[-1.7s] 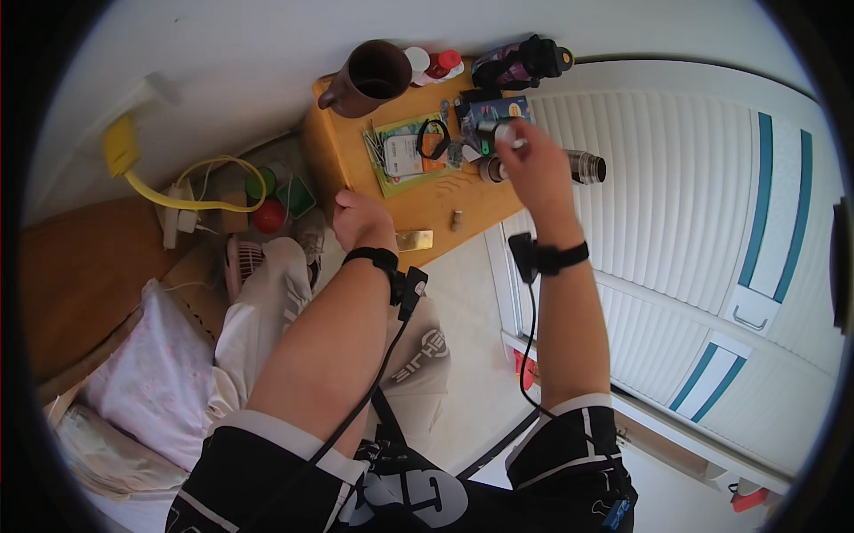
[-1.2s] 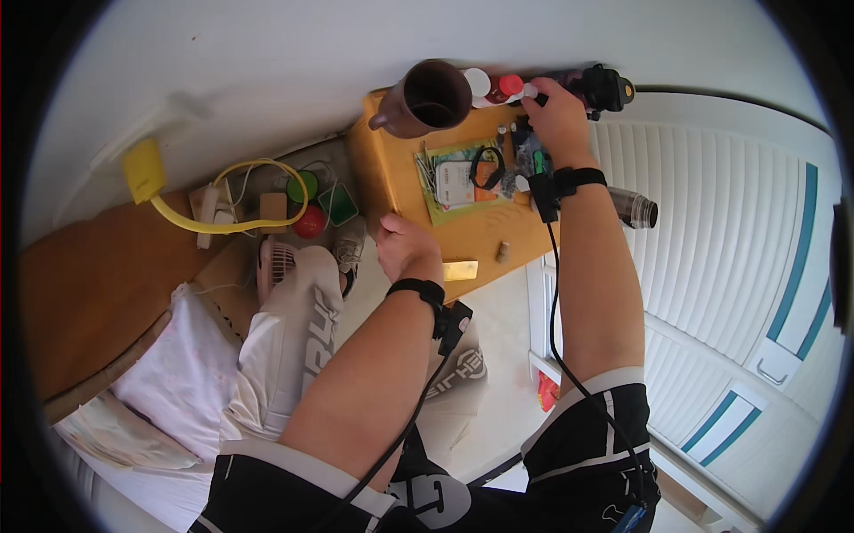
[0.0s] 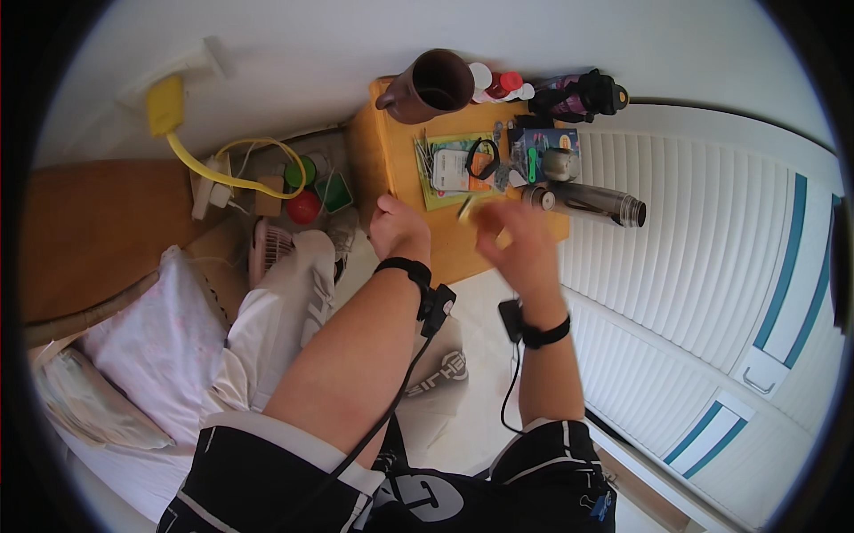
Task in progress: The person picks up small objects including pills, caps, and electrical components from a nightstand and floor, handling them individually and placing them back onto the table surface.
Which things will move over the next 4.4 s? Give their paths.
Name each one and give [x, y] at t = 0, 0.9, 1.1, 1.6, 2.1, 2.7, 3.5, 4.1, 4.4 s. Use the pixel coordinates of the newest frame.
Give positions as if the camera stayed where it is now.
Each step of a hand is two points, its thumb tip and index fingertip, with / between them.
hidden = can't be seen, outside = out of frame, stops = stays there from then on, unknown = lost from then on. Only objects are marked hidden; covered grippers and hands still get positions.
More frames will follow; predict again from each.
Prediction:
small flat gold box: [476, 208] [462, 128] stops
black fitness band: [482, 159] [482, 159] [491, 168] [475, 183] stops
tiny beige pill vial: [500, 244] [500, 244] [500, 244] [500, 244] [514, 228] hidden hidden hidden hidden
right hand: [495, 233]/[496, 213] [488, 141]/[485, 128] [500, 162]/[499, 151] [508, 242]/[521, 230] [514, 234]/[517, 222] [489, 201]/[494, 196] [465, 248]/[466, 266] stops

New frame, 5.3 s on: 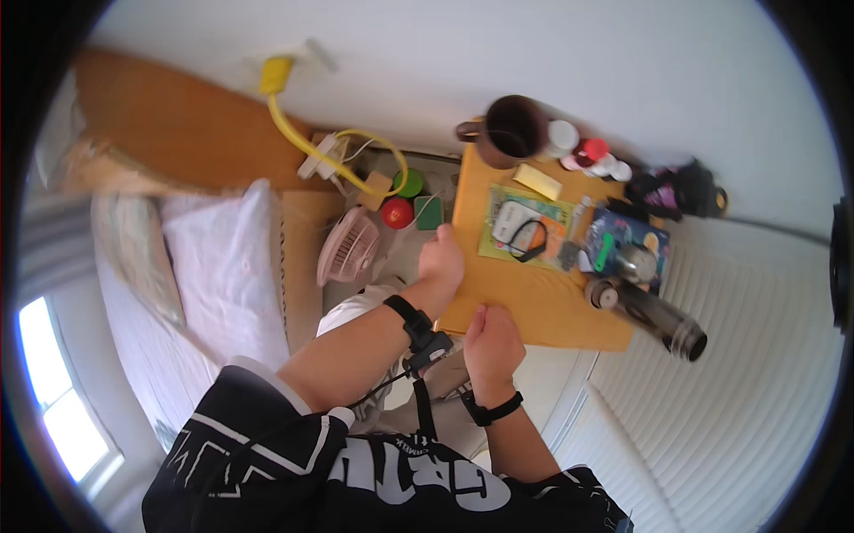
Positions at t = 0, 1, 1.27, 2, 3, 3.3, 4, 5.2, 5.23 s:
green rectangular tin: [428, 213] [428, 213] [428, 213] [444, 213] [396, 292] [398, 280] [375, 289] stops
left hand: [442, 224]/[449, 241] [394, 259]/[391, 255] [422, 235]/[426, 227] [438, 228]/[452, 199] [387, 299]/[404, 285] [385, 303]/[402, 284] [346, 311]/[348, 297] stops
right hand: [483, 307]/[488, 317] [381, 370]/[391, 368] [393, 398]/[402, 391] [406, 399]/[409, 381] [386, 395]/[396, 387] [395, 323]/[404, 319] [440, 232]/[446, 228] [466, 174]/[470, 178] [466, 174]/[471, 177]

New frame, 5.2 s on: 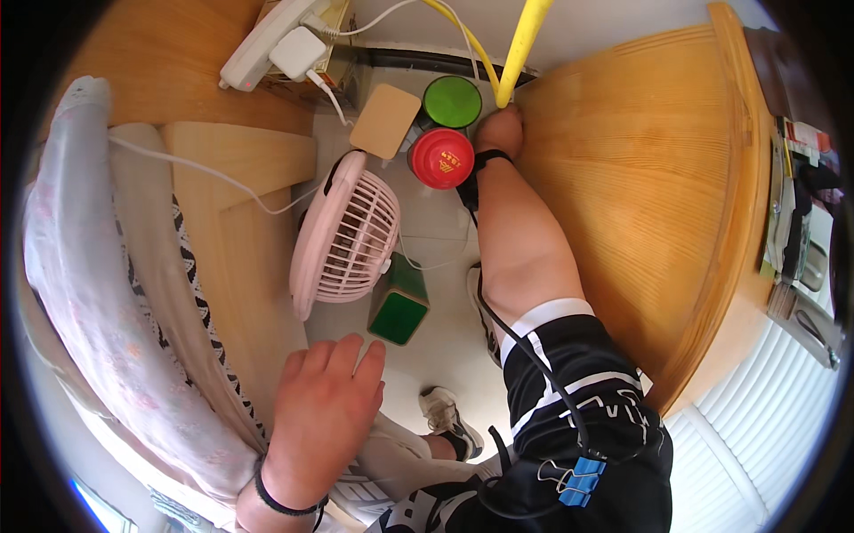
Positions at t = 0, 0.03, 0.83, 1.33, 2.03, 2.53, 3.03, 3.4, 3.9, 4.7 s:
tiny beige pill vial: hidden hidden [477, 177] [406, 250] [439, 298] [448, 306] [446, 304] [446, 302] [429, 275] [433, 275]
left hand: [370, 393]/[375, 352] [371, 392]/[376, 351] [360, 355]/[360, 321] [411, 272]/[412, 257] [445, 314]/[433, 304] [454, 321]/[444, 310] [453, 319]/[442, 308] [455, 316]/[443, 306] [437, 288]/[427, 281] [439, 292]/[424, 268]
right hand: [502, 104]/[500, 110] [501, 103]/[501, 108] [484, 177]/[479, 169] [431, 268]/[419, 252] [443, 152]/[450, 142] [440, 147]/[441, 143] [448, 148]/[444, 149] [451, 145]/[450, 145] [462, 189]/[467, 185] [448, 279]/[454, 272]

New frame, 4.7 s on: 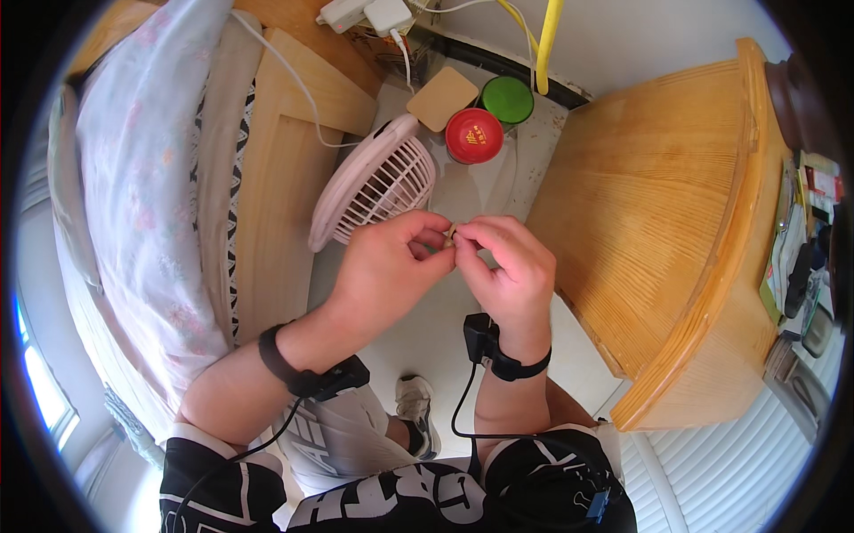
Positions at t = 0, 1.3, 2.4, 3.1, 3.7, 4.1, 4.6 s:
tiny beige pill vial: [450, 236] [463, 248] [487, 292] [489, 291] [458, 238] [460, 241] [470, 243]
left hand: [451, 252]/[444, 228] [463, 268]/[454, 254] [486, 311]/[477, 291] [490, 312]/[478, 290] [461, 258]/[452, 243] [457, 259]/[451, 238] [471, 265]/[457, 247]
right hand: [463, 241]/[470, 231] [521, 169]/[525, 161] [530, 169]/[528, 171] [536, 163]/[534, 165] [493, 223]/[509, 217] [469, 251]/[480, 237] [515, 164]/[523, 163]

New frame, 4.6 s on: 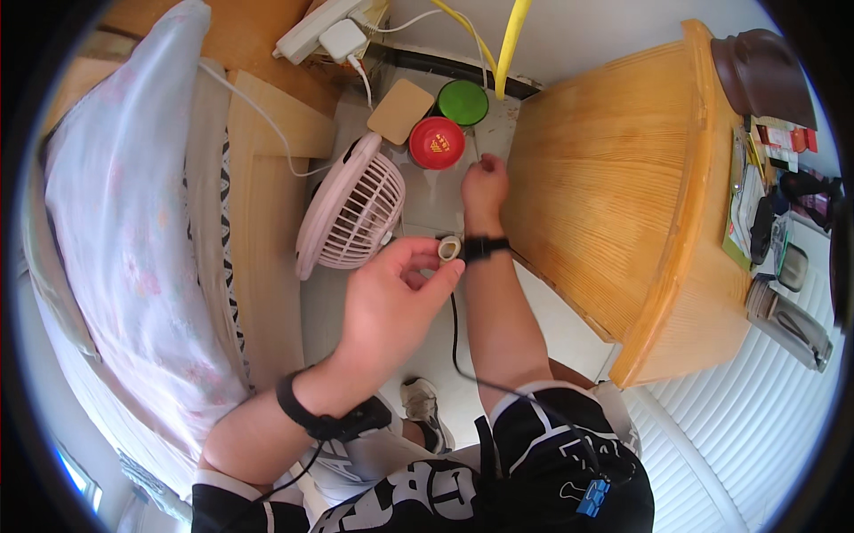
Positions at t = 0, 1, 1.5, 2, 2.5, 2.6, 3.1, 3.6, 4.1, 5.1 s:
tiny beige pill vial: [448, 248] [468, 275] [464, 272] [476, 268] [438, 228] [435, 233] [449, 251] [455, 250] [452, 279] [454, 270]
left hand: [454, 268]/[437, 253] [467, 295]/[448, 271] [470, 289]/[449, 271] [484, 284]/[465, 263] [445, 251]/[430, 233] [441, 252]/[426, 233] [445, 266]/[439, 242] [449, 270]/[442, 246] [458, 294]/[445, 276] [458, 291]/[443, 274]
right hand: [473, 160]/[480, 157] [492, 105]/[503, 113] [493, 95]/[499, 107] [522, 98]/[531, 102] [497, 202]/[503, 199] [475, 233]/[484, 226] [465, 261]/[465, 252] [463, 258]/[474, 253] [465, 209]/[460, 214] [474, 158]/[471, 160]

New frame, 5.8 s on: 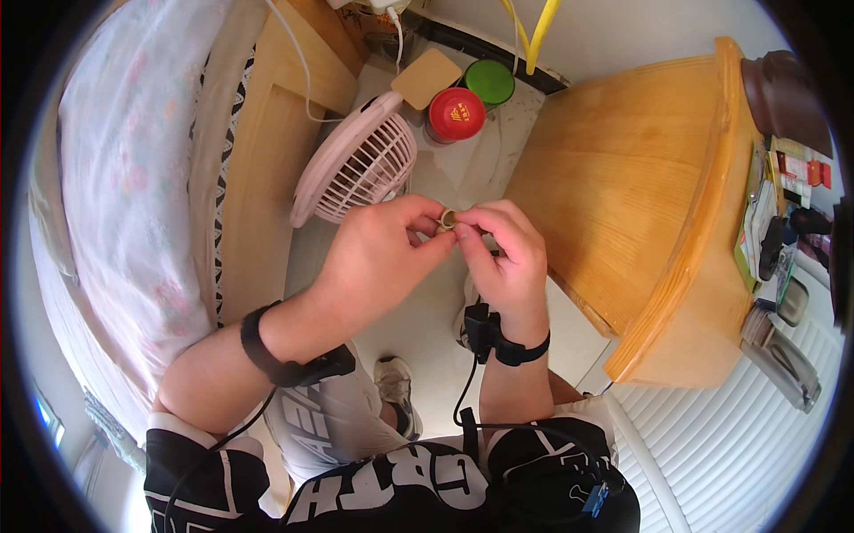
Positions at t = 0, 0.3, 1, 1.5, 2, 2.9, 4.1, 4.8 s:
tiny beige pill vial: [447, 220] [448, 218] [467, 247] [454, 213] [451, 219] [455, 232] [457, 233] [477, 226]
tiny vial cap: hidden hidden hidden hidden [479, 211] [468, 228] [467, 235] [719, 292]
left hand: [448, 238]/[435, 218] [444, 237]/[430, 215] [465, 266]/[452, 245] [455, 232]/[442, 213] [453, 236]/[440, 217] [458, 247]/[452, 229] [455, 254]/[455, 232] [470, 253]/[463, 230]
right hand: [462, 228]/[465, 217] [468, 204]/[472, 199] [495, 120]/[499, 121] [490, 138]/[489, 138] [490, 208]/[483, 198] [477, 232]/[478, 220] [472, 245]/[475, 234] [725, 294]/[722, 293]

